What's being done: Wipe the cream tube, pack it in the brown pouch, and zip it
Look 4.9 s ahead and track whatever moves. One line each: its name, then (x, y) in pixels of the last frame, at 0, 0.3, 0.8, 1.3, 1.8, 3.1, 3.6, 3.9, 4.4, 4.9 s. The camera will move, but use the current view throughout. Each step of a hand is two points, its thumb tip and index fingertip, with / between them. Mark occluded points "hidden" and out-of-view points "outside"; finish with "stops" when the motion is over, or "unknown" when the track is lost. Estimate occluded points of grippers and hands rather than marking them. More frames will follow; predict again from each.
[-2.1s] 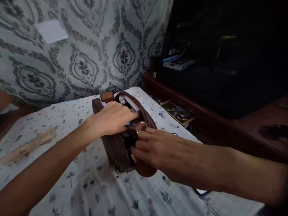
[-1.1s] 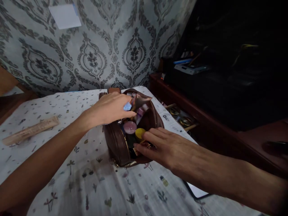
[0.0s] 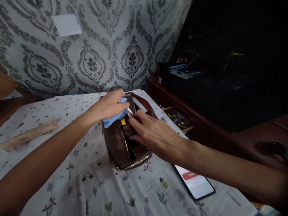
beige cream tube: (30, 134) (30, 134) (30, 134) (30, 134) (30, 134) (30, 134) (30, 134) (30, 134) (30, 134) (26, 142)
blue cloth: (115, 116) (114, 116) (112, 114) (112, 115) (113, 117) (112, 111) (86, 109) (63, 136) (18, 157) (22, 159)
shiny silver cosmetic packet: (131, 112) (130, 109) (134, 118) (136, 121) (134, 119) (127, 110) (127, 109) (132, 120) stops
left hand: (127, 104)/(124, 103) (127, 103)/(123, 107) (126, 94)/(120, 100) (125, 102)/(123, 100) (125, 105)/(126, 107) (125, 95)/(123, 97) (93, 84)/(95, 87) (72, 114)/(74, 115) (23, 135)/(24, 128) (35, 145)/(33, 140)
right hand: (132, 132)/(131, 127) (134, 125)/(129, 117) (132, 127)/(127, 115) (136, 120)/(127, 118) (132, 128)/(125, 113) (132, 125)/(128, 118) (135, 124)/(127, 116) (132, 122)/(127, 117) (92, 186)/(101, 197) (53, 205)/(58, 199)

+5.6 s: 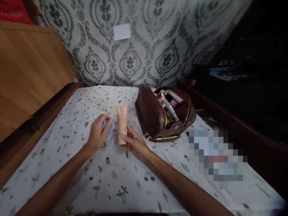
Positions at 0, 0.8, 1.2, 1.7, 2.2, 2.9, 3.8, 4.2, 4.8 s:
beige cream tube: (122, 124) (115, 143) (112, 140) (107, 138) (112, 136) (111, 137) (110, 143) stops
blue cloth: (108, 128) (105, 127) (104, 128) (98, 123) (119, 132) (101, 124) (97, 134) (101, 137) (95, 144)
left hand: (115, 121)/(115, 124) (106, 122)/(109, 121) (110, 124)/(109, 125) (101, 119)/(99, 125) (122, 130)/(121, 130) (107, 120)/(104, 126) (104, 131)/(100, 138) (109, 137)/(107, 140) (104, 147)/(105, 139)
right hand: (119, 137)/(120, 127) (117, 150)/(116, 139) (116, 142)/(119, 137) (122, 134)/(125, 133) (121, 141)/(121, 132) (121, 139)/(124, 134) (119, 143)/(121, 134) (120, 145)/(119, 136) (121, 143)/(122, 136)

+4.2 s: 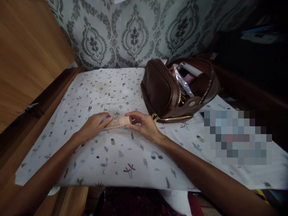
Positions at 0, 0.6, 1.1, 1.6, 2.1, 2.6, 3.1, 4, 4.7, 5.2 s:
beige cream tube: (116, 122) (116, 121) (115, 121) (118, 122) (118, 122) (137, 117) (176, 108) (198, 69) (194, 78) (192, 77)
blue cloth: (105, 119) (100, 126) (98, 127) (100, 126) (101, 125) (123, 119) (121, 97) (169, 53) (153, 63) (153, 67)
left hand: (114, 118)/(111, 122) (109, 129)/(109, 121) (106, 128)/(107, 121) (108, 128)/(109, 120) (107, 126)/(109, 119) (131, 124)/(132, 111) (135, 85)/(128, 89) (187, 47)/(178, 51) (168, 52)/(161, 56) (166, 58)/(163, 59)
right hand: (125, 126)/(124, 117) (126, 123)/(127, 116) (127, 123)/(123, 113) (131, 113)/(128, 114) (127, 116)/(131, 119) (136, 118)/(140, 117) (205, 127)/(203, 122) (186, 87)/(187, 77) (172, 57)/(168, 61) (178, 42)/(174, 47)

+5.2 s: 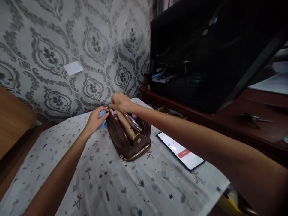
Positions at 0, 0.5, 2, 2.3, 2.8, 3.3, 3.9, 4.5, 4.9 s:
blue cloth: (103, 120) (101, 122) (112, 116) (114, 117) (111, 126) (111, 123) (109, 119) stops
pale pink tube: hidden (116, 90) (128, 116) (129, 118) (129, 120) (128, 120) (124, 103) (130, 123) (129, 123)
left hand: (109, 113)/(109, 112) (106, 115)/(108, 113) (116, 114)/(119, 111) (116, 115)/(119, 114) (116, 115)/(119, 115) (115, 115)/(118, 113) (117, 108)/(117, 102) (119, 114)/(128, 111) (119, 111)/(122, 110)
right hand: (112, 103)/(112, 104) (112, 95)/(110, 98) (126, 101)/(124, 104) (126, 107)/(123, 106) (122, 113)/(122, 110) (123, 114)/(121, 108) (128, 100)/(127, 89) (136, 123)/(134, 123) (130, 121)/(128, 120)

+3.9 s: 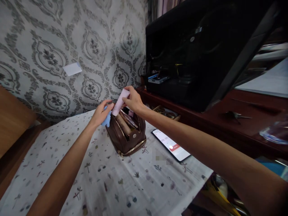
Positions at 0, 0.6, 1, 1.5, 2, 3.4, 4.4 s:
blue cloth: (107, 117) (107, 117) (107, 117) (109, 117) (106, 127) (104, 114) (112, 135)
pale pink tube: (121, 102) (126, 120) (124, 121) (125, 121) (128, 125) stops
left hand: (114, 107)/(114, 101) (116, 113)/(125, 110) (116, 110)/(119, 109) (114, 107)/(118, 106) (104, 113)/(104, 109) (115, 104)/(112, 108) (122, 121)/(121, 125)
right hand: (124, 99)/(123, 90) (131, 120)/(129, 120) (127, 118)/(124, 118) (123, 115)/(122, 114) (123, 107)/(122, 106) (128, 113)/(123, 104) (126, 109)/(123, 106)

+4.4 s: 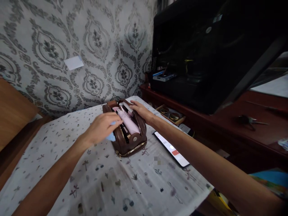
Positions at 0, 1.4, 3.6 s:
brown leather pouch: (126, 128) (123, 129) (118, 130)
blue cloth: (111, 134) (115, 124) (65, 156)
left hand: (122, 120)/(121, 124) (128, 117)/(126, 115) (90, 148)/(91, 138)
right hand: (127, 107)/(124, 103) (127, 106)/(126, 102) (109, 120)/(117, 110)

